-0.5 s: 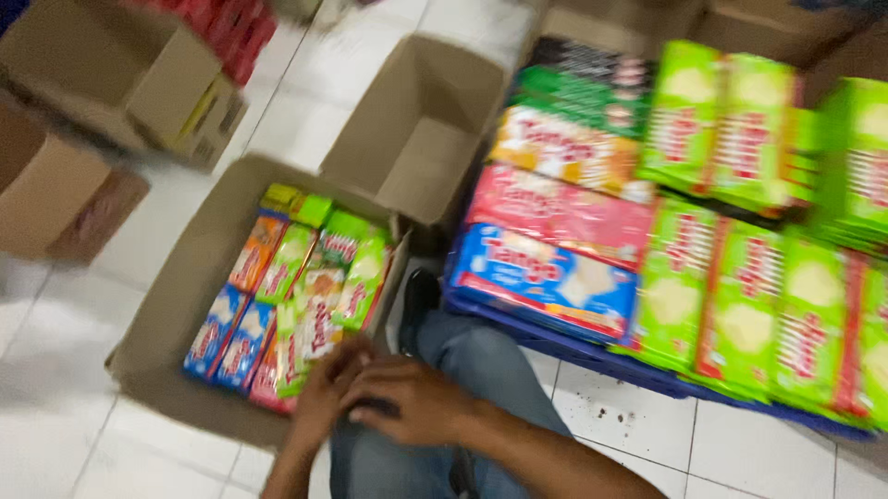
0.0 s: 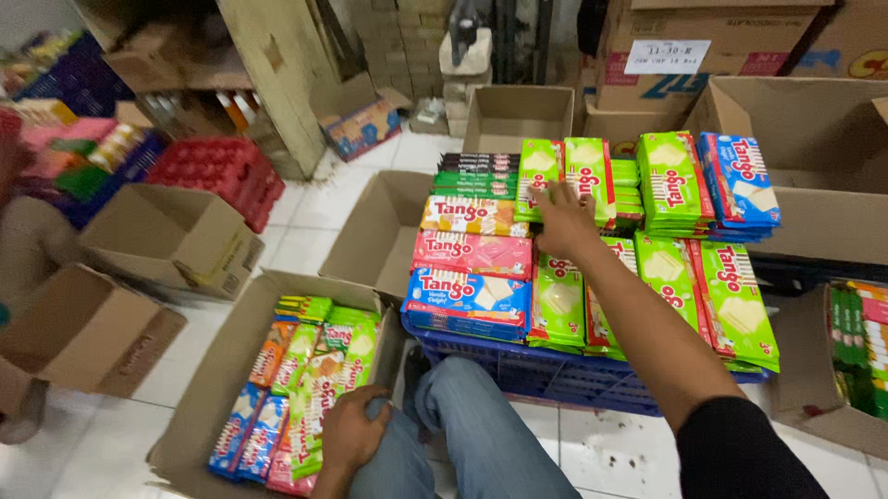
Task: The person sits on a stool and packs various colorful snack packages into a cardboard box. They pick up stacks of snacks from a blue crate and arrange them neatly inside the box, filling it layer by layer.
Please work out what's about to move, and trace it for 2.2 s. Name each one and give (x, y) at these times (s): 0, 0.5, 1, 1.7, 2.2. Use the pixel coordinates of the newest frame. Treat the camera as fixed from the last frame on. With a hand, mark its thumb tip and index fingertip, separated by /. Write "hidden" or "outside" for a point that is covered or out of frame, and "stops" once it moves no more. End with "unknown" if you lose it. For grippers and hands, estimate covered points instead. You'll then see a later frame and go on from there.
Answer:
green Tango wafer pack: (538, 177) (483, 180) (274, 394) (322, 378) (308, 355)
left hand: (388, 407)/(386, 391) (376, 409)/(373, 395) (269, 405)/(264, 394) (312, 387)/(303, 382) (372, 389)/(366, 379)
right hand: (542, 240)/(530, 190) (496, 221)/(495, 182) (331, 444)/(294, 429) (360, 418)/(359, 402) (378, 387)/(370, 383)

